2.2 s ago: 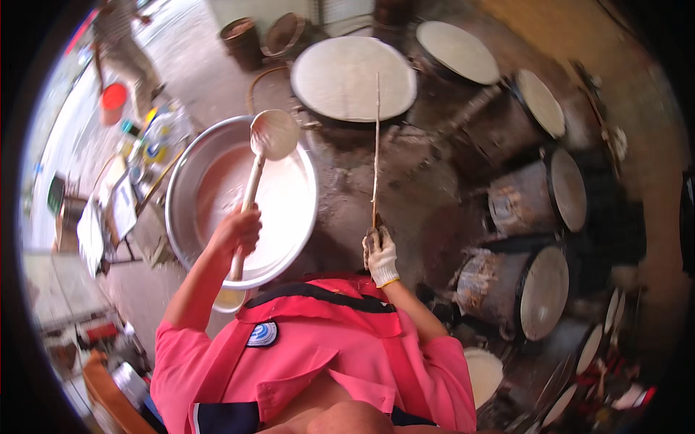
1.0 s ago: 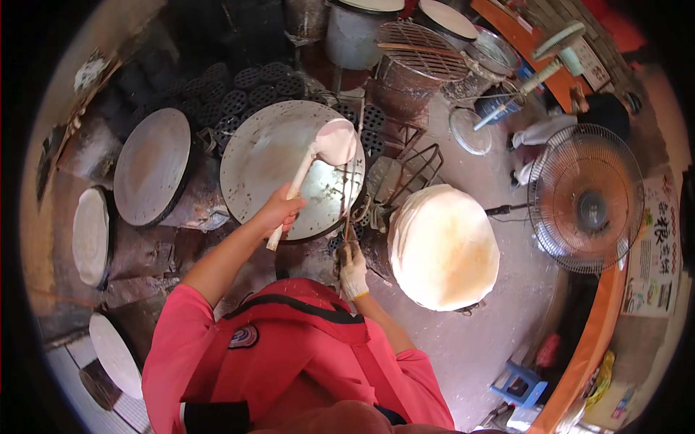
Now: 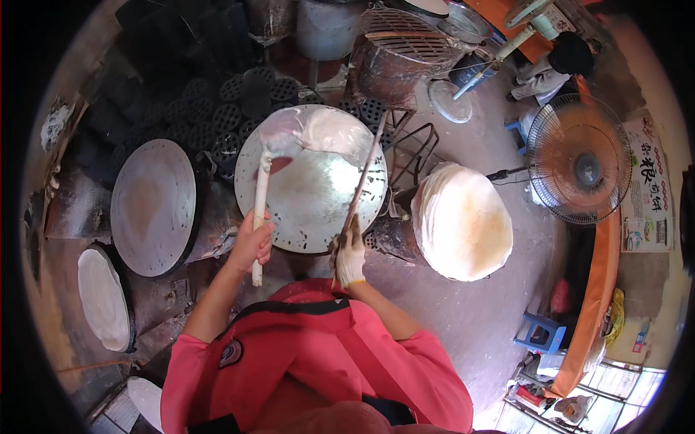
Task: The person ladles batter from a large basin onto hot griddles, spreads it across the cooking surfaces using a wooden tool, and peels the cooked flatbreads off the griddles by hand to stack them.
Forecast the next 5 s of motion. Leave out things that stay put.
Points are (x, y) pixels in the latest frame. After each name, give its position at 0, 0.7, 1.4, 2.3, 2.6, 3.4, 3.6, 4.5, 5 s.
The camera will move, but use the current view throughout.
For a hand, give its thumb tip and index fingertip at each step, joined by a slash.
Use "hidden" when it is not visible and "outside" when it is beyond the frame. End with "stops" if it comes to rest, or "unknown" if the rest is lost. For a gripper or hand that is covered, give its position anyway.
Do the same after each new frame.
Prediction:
metal ladle with pale handle: (263, 184) (242, 153) (197, 216) (191, 325) (202, 338) (220, 339) (216, 326) (207, 346) (223, 344)
long flat wooden spreader: (359, 190) (344, 173) (312, 171) (311, 190) (303, 175) (365, 212) (364, 225) (304, 260) (355, 245)
left hand: (273, 224)/(268, 218) (264, 195)/(261, 190) (227, 225)/(223, 228) (214, 310)/(210, 315) (218, 324)/(217, 330) (237, 326)/(233, 331) (233, 318)/(233, 322) (228, 348)/(225, 350) (244, 344)/(241, 347)
right hand: (344, 224)/(351, 211) (343, 211)/(347, 197) (352, 204)/(344, 192) (373, 191)/(360, 186) (360, 177)/(348, 175) (429, 197)/(416, 197) (437, 235)/(421, 226) (345, 304)/(332, 279) (385, 287)/(382, 262)

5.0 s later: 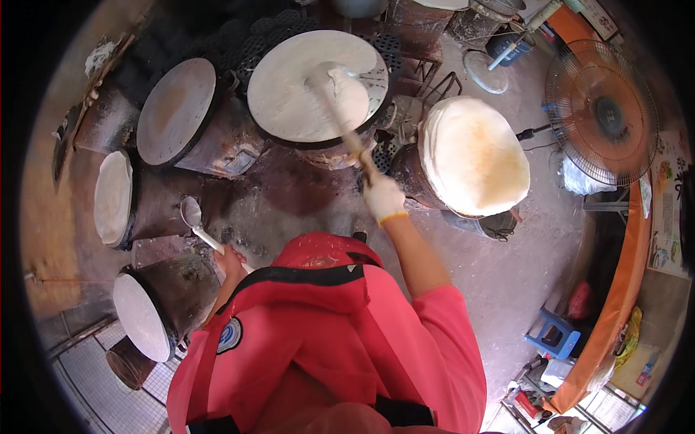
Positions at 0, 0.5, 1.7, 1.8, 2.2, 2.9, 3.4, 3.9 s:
metal ladle with pale handle: (207, 239) (220, 234) (272, 154) (275, 149) (271, 111) (262, 118) (150, 142) (150, 96)
long flat wooden spreader: (347, 132) (369, 135) (344, 114) (336, 103) (354, 104) (362, 86) (288, 128) (297, 83)
left hand: (229, 243)/(225, 246) (243, 237)/(239, 242) (292, 177)/(287, 176) (292, 168)/(288, 168) (278, 117)/(274, 125) (250, 142)/(259, 136) (147, 173)/(153, 162) (149, 117)/(153, 110)
right hand: (376, 184)/(375, 156) (406, 176)/(404, 153) (355, 148)/(358, 130) (360, 137)/(360, 123) (387, 138)/(381, 127) (365, 127)/(367, 115) (306, 170)/(313, 158) (303, 125)/(309, 110)

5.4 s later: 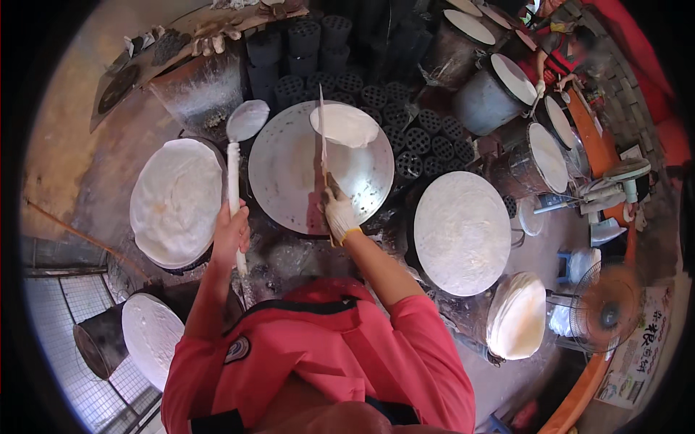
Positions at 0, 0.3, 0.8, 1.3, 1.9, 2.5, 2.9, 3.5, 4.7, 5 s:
metal ladle with pale handle: (233, 179) (198, 185) (202, 202) (199, 234) (197, 258) (207, 253) (218, 261) (186, 302) (206, 315) (221, 304)
long flat wooden spreader: (324, 157) (339, 160) (335, 160) (328, 152) (328, 180) (320, 154) (371, 205) (304, 217) (376, 233) (396, 208)
left hand: (244, 207)/(242, 204) (219, 215)/(217, 211) (232, 224)/(229, 224) (229, 245)/(227, 246) (228, 258)/(225, 262) (233, 252)/(232, 257) (243, 258)/(240, 263) (213, 304)/(210, 304) (237, 315)/(230, 312) (253, 307)/(245, 305)
right hand: (333, 191)/(338, 178) (339, 200)/(341, 189) (352, 194)/(351, 181) (366, 186)/(358, 178) (382, 189)/(366, 180) (372, 165)/(357, 161) (428, 205)/(411, 201) (346, 266)/(342, 250) (407, 284)/(402, 261) (421, 260)/(419, 237)

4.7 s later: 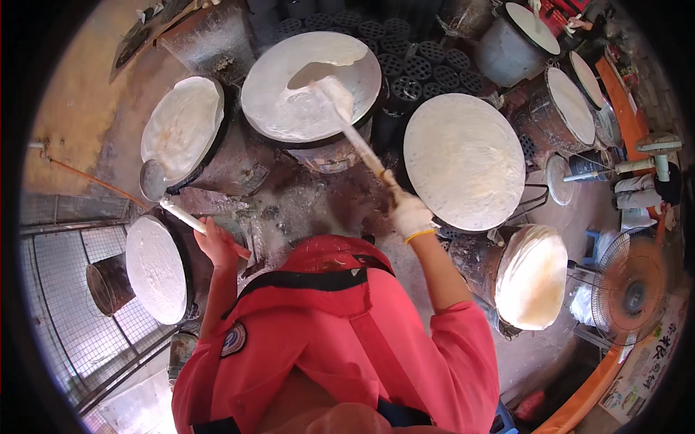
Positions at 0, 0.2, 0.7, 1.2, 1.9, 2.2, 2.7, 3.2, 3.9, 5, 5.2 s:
metal ladle with pale handle: (182, 215) (196, 202) (209, 204) (221, 183) (247, 163) (251, 164) (255, 123) (252, 131) (228, 248) (178, 328) (172, 323)
long flat wooden spreader: (356, 139) (378, 114) (375, 64) (344, 80) (322, 92) (313, 93) (333, 109) (286, 127) (287, 181) (203, 328) (196, 320)
left hand: (210, 217)/(207, 216) (225, 208)/(220, 207) (238, 211)/(232, 211) (251, 199)/(247, 200) (270, 187)/(268, 188) (274, 186)/(271, 188) (259, 132)/(257, 140) (259, 144)/(261, 148) (231, 263)/(233, 260) (192, 339)/(190, 334) (186, 333)/(183, 328)
right hand: (391, 200)/(387, 172) (408, 174)/(407, 148) (385, 103)/(389, 91) (360, 120)/(362, 108) (341, 134)/(342, 121) (338, 131)/(340, 121) (378, 137)/(370, 125) (321, 159)/(314, 149) (317, 201)/(310, 187) (260, 186)/(261, 180) (260, 180)/(264, 176)

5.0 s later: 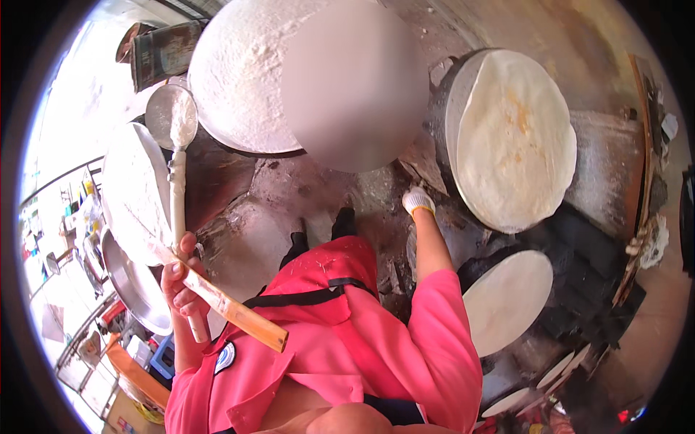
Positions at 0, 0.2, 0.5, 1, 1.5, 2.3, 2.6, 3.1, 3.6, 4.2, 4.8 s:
metal ladle with pale handle: (178, 201) (180, 197) (176, 205) (186, 200) (190, 207) (166, 250) (172, 280) (260, 376) (282, 430) (209, 391) (108, 311)
long flat wooden spreader: (212, 293) (216, 285) (197, 278) (205, 271) (205, 268) (174, 281) (172, 299) (238, 373) (266, 425) (202, 390) (120, 326)
round thin flatbread: (515, 139) (515, 139) (515, 139) (515, 139) (506, 127) (555, 234) (434, 366) outside (319, 405) stops
left hand: (179, 265)/(183, 247) (183, 261)/(186, 242) (177, 263)/(186, 242) (183, 256)/(190, 245) (187, 254)/(196, 241) (178, 281)/(177, 272) (174, 299)/(178, 291) (239, 372)/(250, 374) (268, 425)/(275, 429) (202, 388)/(207, 392) (118, 324)/(116, 322)
right hand: (405, 191)/(412, 185) (413, 193)/(417, 190) (390, 200)/(392, 190) (551, 230)/(568, 214) (565, 196)/(577, 188) (553, 380)/(566, 360) outside outside (277, 421)/(284, 422) (261, 408)/(275, 411) (163, 264)/(150, 251)

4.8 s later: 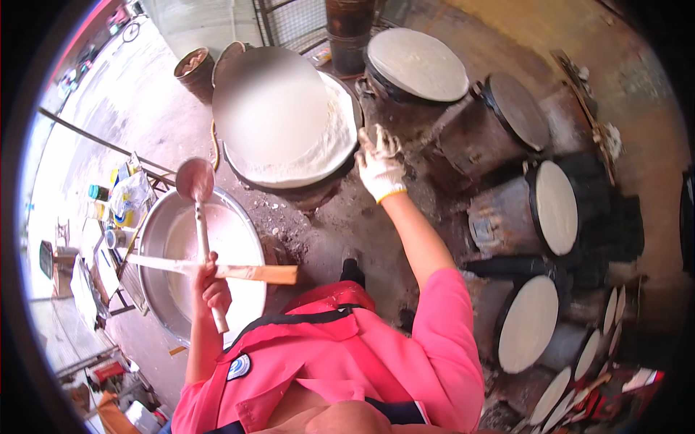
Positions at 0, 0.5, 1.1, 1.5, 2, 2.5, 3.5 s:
metal ladle with pale handle: (202, 237) (215, 227) (227, 250) (332, 319) (417, 394) (400, 403) (190, 294)
long flat wooden spreader: (212, 270) (228, 256) (227, 280) (309, 339) (395, 406) (380, 415) (207, 265)
round thin flatbread: (291, 128) (294, 121) (378, 293) (459, 424) (433, 421) (440, 431) hidden
left hand: (210, 267)/(209, 259) (222, 255)/(224, 247) (226, 276)/(229, 271) (310, 337)/(321, 336) (395, 400)/(406, 406) (381, 409)/(389, 415) (200, 313)/(199, 313)
right hand: (360, 155)/(363, 131) (341, 127)/(333, 118) (408, 336)/(416, 333) outside outside outside (235, 307)/(235, 287)

